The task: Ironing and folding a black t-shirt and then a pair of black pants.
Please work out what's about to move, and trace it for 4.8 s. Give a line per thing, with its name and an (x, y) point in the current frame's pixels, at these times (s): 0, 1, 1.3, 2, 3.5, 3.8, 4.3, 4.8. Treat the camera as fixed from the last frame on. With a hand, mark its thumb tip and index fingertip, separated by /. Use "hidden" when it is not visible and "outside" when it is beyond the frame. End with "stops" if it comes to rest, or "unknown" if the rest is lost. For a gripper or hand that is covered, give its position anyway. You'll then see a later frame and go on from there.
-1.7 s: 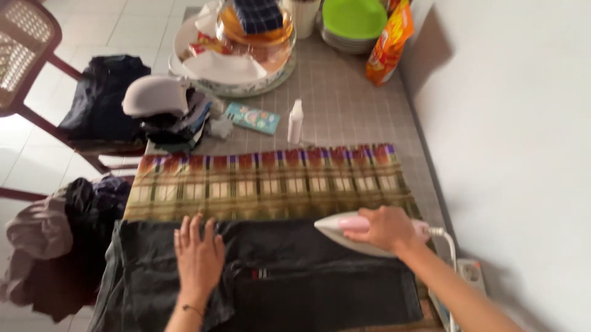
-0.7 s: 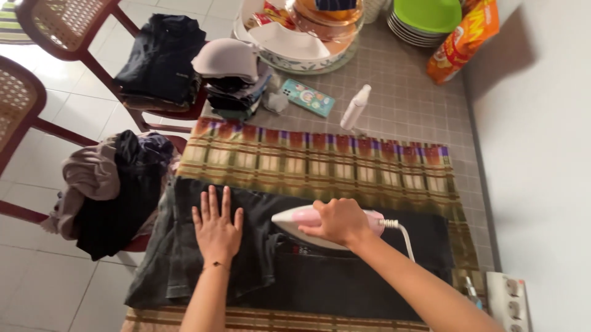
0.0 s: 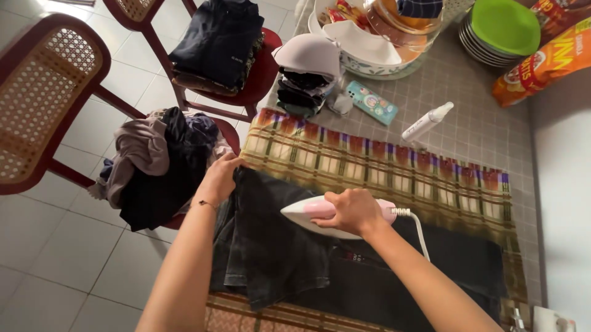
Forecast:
pink and white iron: (334, 217) (280, 189) (268, 197) (291, 199) (250, 267) (260, 285) (267, 248) (344, 271)
black t-shirt: (346, 258) (340, 246) (337, 248) (324, 255) (344, 254) (350, 258) stops
left hand: (229, 178)/(247, 164) (237, 168)/(236, 162) (237, 159)/(241, 161) (258, 234)/(255, 211) (240, 160)/(237, 163) (244, 162)/(233, 162) (235, 159)/(236, 155) (287, 206)/(292, 187)
right hand: (313, 220)/(335, 205) (259, 186)/(286, 180) (250, 181)/(277, 180) (272, 188)/(296, 182) (237, 252)/(259, 248) (251, 263)/(275, 264) (259, 224)/(278, 229) (332, 254)/(352, 254)

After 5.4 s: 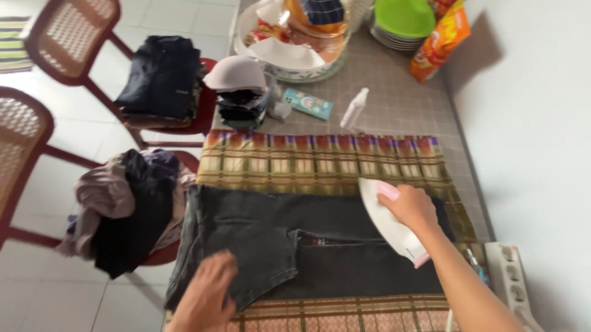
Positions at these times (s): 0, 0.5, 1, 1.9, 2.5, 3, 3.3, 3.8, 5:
pink and white iron: (395, 219) (341, 215) (346, 213) (267, 223) (284, 230) (433, 241) (445, 246) (490, 186) (496, 200)
black t-shirt: (314, 245) (315, 245) (320, 245) (313, 241) (313, 241) (313, 241) (313, 241) (346, 223) (309, 242)
left hand: (228, 293)/(232, 262) (239, 290)/(239, 283) (234, 207)/(219, 191) (203, 255)/(187, 225) (235, 210)/(231, 191) (284, 218)/(274, 193) (391, 240)/(387, 210) (477, 245)/(461, 226) (366, 226)/(384, 195)
right hand: (375, 196)/(392, 198) (317, 207)/(330, 190) (298, 220)/(302, 197) (242, 212)/(269, 209) (267, 212)/(288, 216) (435, 211)/(450, 225) (458, 218)/(474, 229) (532, 199)/(540, 191) (403, 221)/(406, 209)

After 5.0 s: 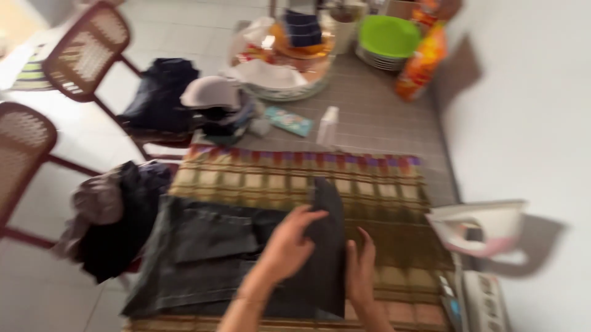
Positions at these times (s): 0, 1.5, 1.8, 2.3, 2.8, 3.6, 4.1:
black t-shirt: (249, 258) (205, 245) (208, 244) (220, 257) (316, 264) stops
left hand: (303, 245)/(320, 215) (155, 259)/(153, 220) (151, 257)/(147, 221) (269, 253)/(266, 228) (339, 268)/(333, 238) (292, 250)/(286, 223) (265, 281)/(261, 252)
right hand: (352, 243)/(360, 231) (181, 206)/(185, 198) (212, 190)/(219, 178) (292, 230)/(298, 241) (400, 233)/(401, 227) (348, 252)/(367, 229) (409, 312)/(428, 290)

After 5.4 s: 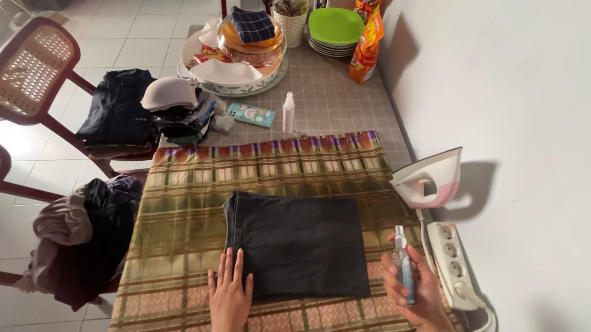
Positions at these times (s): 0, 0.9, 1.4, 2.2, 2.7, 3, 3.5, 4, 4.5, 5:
pink and white iron: (430, 181) (430, 181) (430, 181) (346, 209) (342, 258) (302, 266) (270, 291) (320, 278) (261, 249) (270, 206)
small clear spray bottle with blue label: (404, 269) (332, 306) (392, 262) stops
left hand: (250, 274)/(239, 250) (221, 279)/(214, 264) (235, 280)/(215, 263) (254, 250)/(246, 226) (252, 244)/(249, 222) (229, 233)/(231, 222) (218, 235)/(222, 227) (247, 260)/(233, 232) (222, 258)/(205, 244) (251, 261)/(246, 244)
right hand: (413, 248)/(391, 239) (324, 304)/(330, 278) (382, 266)/(389, 241) (338, 210)/(352, 201) (323, 249)/(342, 246) (283, 266)/(301, 256) (256, 301)/(267, 287) (305, 281)/(322, 271) (243, 257)/(262, 245) (253, 203)/(273, 195)

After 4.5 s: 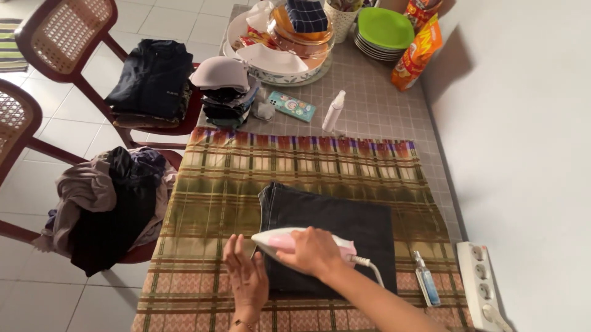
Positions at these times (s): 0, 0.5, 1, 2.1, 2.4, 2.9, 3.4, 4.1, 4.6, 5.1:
pink and white iron: (300, 249) (309, 204) (359, 231) (357, 236) (366, 254) (359, 247) (412, 192) (412, 202) stops
black t-shirt: (328, 240) (328, 240) (328, 240) (328, 240) (328, 240) (328, 240) (328, 240) (320, 222) (315, 230) (318, 231)
small clear spray bottle with blue label: (426, 280) (426, 280) (426, 280) (426, 280) (426, 280) (426, 280) (426, 280) (426, 280) (426, 280) (413, 270)
left hand: (257, 252)/(240, 236) (284, 259)/(279, 240) (294, 212)/(291, 192) (289, 210)/(284, 190) (289, 211)/(284, 191) (290, 207)/(281, 191) (314, 234)/(304, 210) (286, 183)/(286, 195) (272, 247)/(270, 239) (298, 275)/(289, 248)
right hand: (280, 255)/(299, 245) (292, 199)/(310, 193) (348, 227)/(362, 219) (344, 230)/(361, 227) (350, 250)/(361, 243) (348, 243)/(366, 236) (390, 188)/(401, 179) (344, 214)/(323, 191) (351, 291)/(341, 278) (404, 270)/(412, 263)

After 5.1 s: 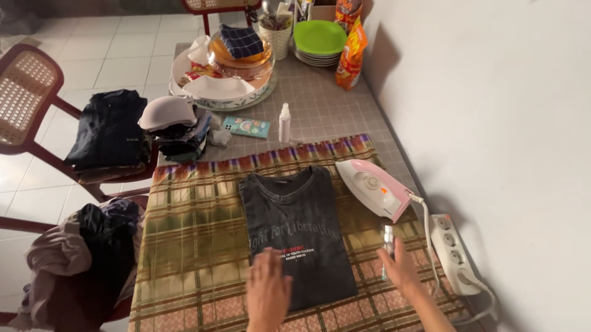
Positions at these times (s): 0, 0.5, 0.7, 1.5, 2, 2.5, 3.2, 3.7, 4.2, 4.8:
pink and white iron: (374, 189) (374, 189) (374, 189) (374, 189) (374, 189) (373, 188) (285, 202) (298, 195) (316, 221) (305, 218)
black t-shirt: (295, 235) (295, 235) (295, 235) (295, 235) (295, 235) (295, 235) (295, 235) (295, 235) (296, 225) (295, 217)
small clear spray bottle with blue label: (388, 251) (381, 249) (373, 266) (348, 302) (384, 280) (389, 269) (389, 269) (389, 269) hidden hidden
left hand: (281, 280)/(268, 257) (299, 300)/(287, 269) (296, 307)/(286, 276) (256, 310)/(243, 283) (268, 291)/(259, 267) (321, 289)/(313, 264) (304, 275)/(301, 265) (275, 237)/(267, 216) (280, 192)/(278, 187) (273, 192)/(272, 186)
right hand: (379, 252)/(386, 245) (367, 256)/(375, 235) (359, 264)/(369, 249) (342, 306)/(349, 283) (380, 284)/(383, 260) (367, 177)/(382, 169) (272, 200)/(296, 193) (280, 180)/(300, 186) (303, 205)/(318, 207) (295, 208)/(312, 209)

